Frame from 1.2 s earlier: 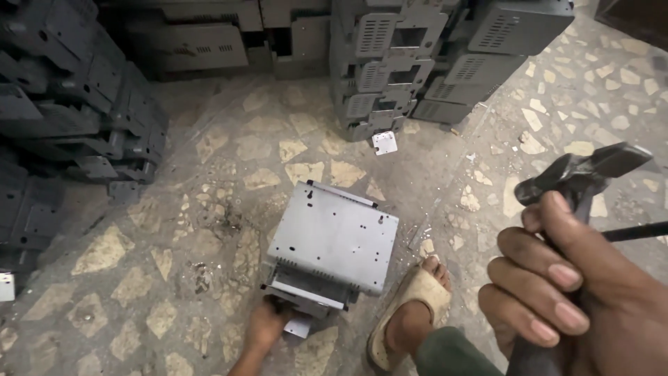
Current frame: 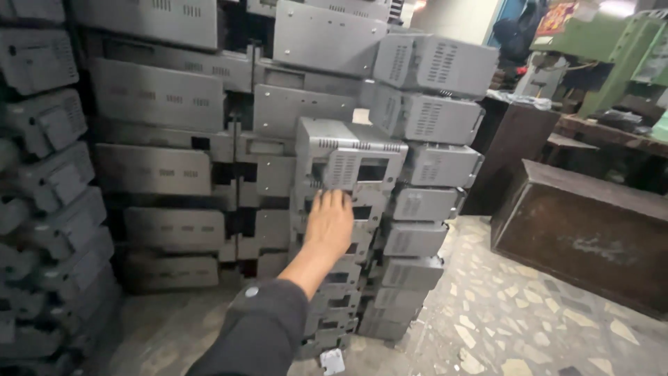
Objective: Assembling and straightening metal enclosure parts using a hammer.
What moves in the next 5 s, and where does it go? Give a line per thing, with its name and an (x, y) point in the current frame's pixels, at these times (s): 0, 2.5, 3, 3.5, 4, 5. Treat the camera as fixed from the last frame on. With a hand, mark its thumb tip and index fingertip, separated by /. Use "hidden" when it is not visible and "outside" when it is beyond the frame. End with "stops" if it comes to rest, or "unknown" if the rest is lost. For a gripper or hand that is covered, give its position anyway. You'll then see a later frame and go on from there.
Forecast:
grey metal cover with vented end flaps: (350, 138) (344, 163) (286, 348) outside outside outside
grey metal chassis tray with window panel: (360, 172) (354, 205) outside outside outside outside
grey metal enclosure box: (355, 214) (336, 250) outside outside outside outside
left hand: (341, 220)/(343, 196) (293, 245)/(306, 241) outside outside outside unknown

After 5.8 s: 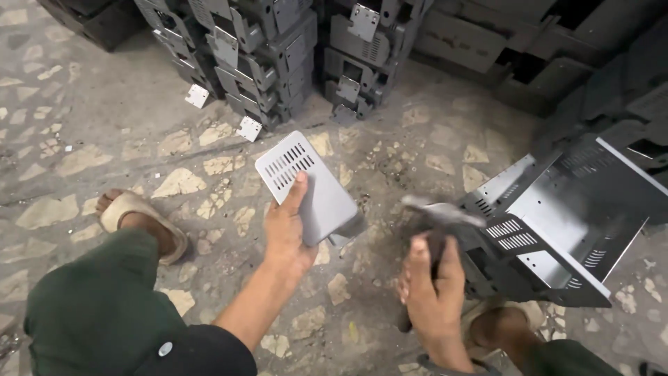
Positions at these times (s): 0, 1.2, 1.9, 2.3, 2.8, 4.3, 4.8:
steel hammer with dark handle: (430, 249) (420, 241) (439, 238) (483, 264) (459, 258) (519, 216) (542, 222)
grey metal cover with vented end flaps: (311, 190) (329, 188) (337, 177) (330, 176) (333, 176) (384, 234) (380, 236)
left hand: (303, 178)/(307, 172) (317, 172)/(330, 169) (327, 166)/(334, 162) (324, 163)/(328, 157) (327, 161)/(331, 158) (395, 236)/(393, 226) (396, 238)/(394, 226)
right hand: (409, 246)/(407, 248) (410, 243)/(420, 245) (433, 241)/(438, 239) (450, 250)/(458, 242) (441, 254)/(454, 248) (505, 221)/(499, 223) (503, 216)/(498, 222)

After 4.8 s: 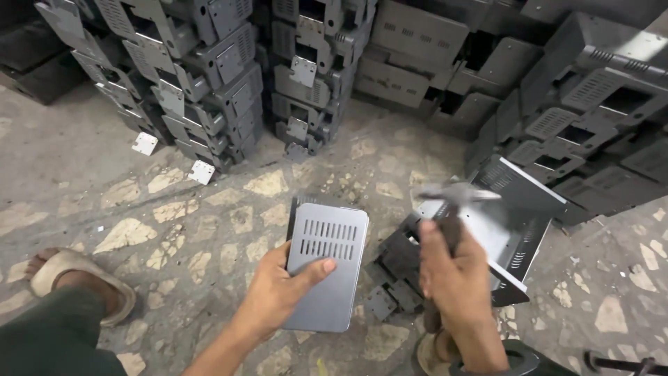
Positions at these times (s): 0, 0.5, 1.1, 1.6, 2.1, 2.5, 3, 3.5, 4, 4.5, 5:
steel hammer with dark handle: (447, 232) (413, 239) (434, 228) (443, 245) (417, 275) (346, 307) (420, 290) (390, 273) (413, 263) (385, 267) (412, 277)
grey metal cover with vented end flaps: (326, 264) (331, 263) (329, 268) (325, 261) (332, 287) (293, 314) (388, 210) (254, 231) (270, 233) (270, 238) (267, 240)
left hand: (329, 264)/(331, 252) (328, 259)/(331, 249) (335, 273)/(336, 259) (330, 269)/(332, 254) (330, 343)/(309, 304) (286, 228)/(279, 252) (252, 236)/(303, 243) (219, 200)/(233, 202) (236, 199)/(245, 200) (243, 203)/(250, 201) (243, 202)/(250, 201)
right hand: (415, 231)/(415, 236) (405, 241)/(406, 250) (417, 243)/(420, 238) (416, 241)/(415, 252) (397, 266)/(393, 260) (339, 346)/(335, 327) (457, 234)/(425, 219) (369, 261)/(365, 273) (391, 249)/(383, 258) (365, 276)/(366, 274) (383, 264)/(376, 270)

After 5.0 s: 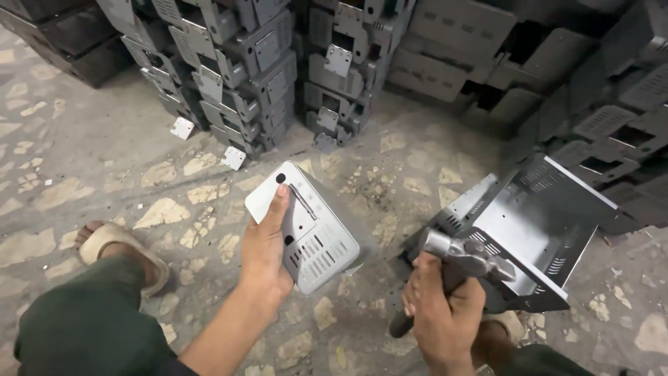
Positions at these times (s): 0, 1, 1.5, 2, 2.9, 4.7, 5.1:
steel hammer with dark handle: (449, 277) (430, 256) (418, 258) (475, 254) (464, 244) (386, 290) (383, 292)
grey metal cover with vented end flaps: (303, 228) (317, 243) (343, 269) (342, 274) (345, 280) (326, 263) (326, 266)
left hand: (283, 189)/(287, 189) (312, 206)/(309, 206) (365, 256)/(359, 241) (359, 251)/(352, 236) (368, 264)/(361, 242) (394, 102)/outside (464, 277)/(405, 125)
right hand: (418, 260)/(411, 266) (408, 248)/(408, 252) (420, 253)/(424, 243) (443, 243)/(443, 247) (434, 250)/(437, 240) (375, 294)/(365, 284) (373, 293)/(360, 288)

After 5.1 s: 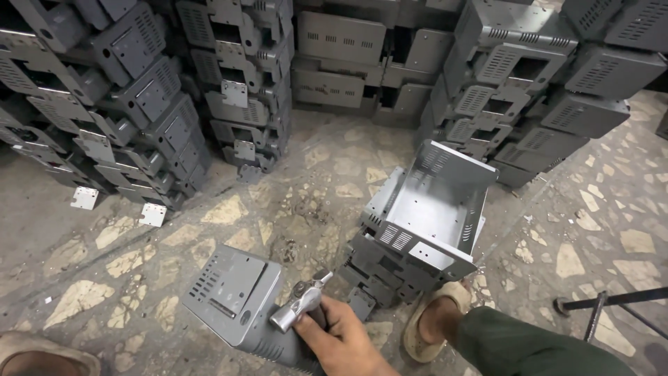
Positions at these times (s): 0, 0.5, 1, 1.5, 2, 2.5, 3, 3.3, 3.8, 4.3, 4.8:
steel hammer with dark handle: (309, 311) (351, 296) (361, 282) (365, 292) (368, 291) (308, 301) (310, 326) (318, 290) (348, 299) (331, 326) (337, 315)
grey metal cover with vented end flaps: (245, 305) (274, 298) (266, 290) (265, 280) (270, 284) (261, 302) (276, 306) (268, 311) (239, 272) (263, 297) (271, 288)
left hand: (154, 329)/(145, 189) (167, 253)/(189, 230) (165, 285)/(205, 268) (173, 284)/(218, 289) (174, 291)/(215, 286) (188, 285)/(216, 286) (207, 284)/(241, 286) (192, 280)/(225, 275) (162, 292)/(194, 267) (181, 280)/(193, 282) (191, 274)/(200, 278)
right hand: (298, 316)/(287, 314) (338, 293)/(330, 287) (346, 267)/(339, 265) (360, 260)/(352, 252) (366, 260)/(354, 255) (309, 305)/(307, 292) (301, 326)/(298, 286) (314, 303)/(307, 300) (355, 260)/(348, 251) (326, 296)/(332, 289) (325, 295)/(334, 282)

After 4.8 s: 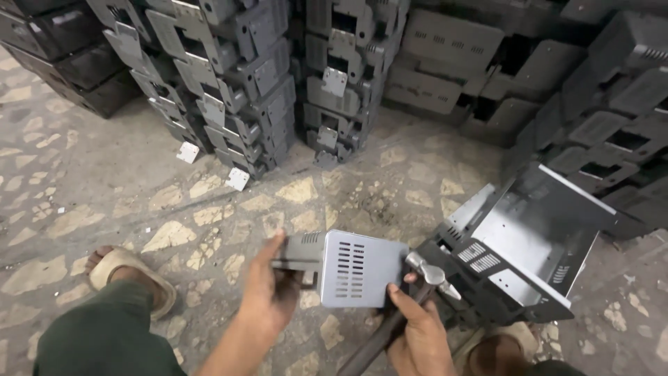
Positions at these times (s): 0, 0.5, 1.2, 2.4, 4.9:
steel hammer with dark handle: (402, 313) (392, 313) (387, 333) (427, 309) hidden
grey metal cover with vented end flaps: (344, 268) (291, 271) (312, 318) (298, 215) hidden
left hand: (279, 236)/(283, 242) (312, 290)/(300, 280) (334, 330)/(311, 310) (258, 269)/(276, 265) unknown
right hand: (394, 291)/(405, 281) (375, 319)/(374, 313) (373, 314)/(374, 310) (432, 269)/(425, 264) unknown

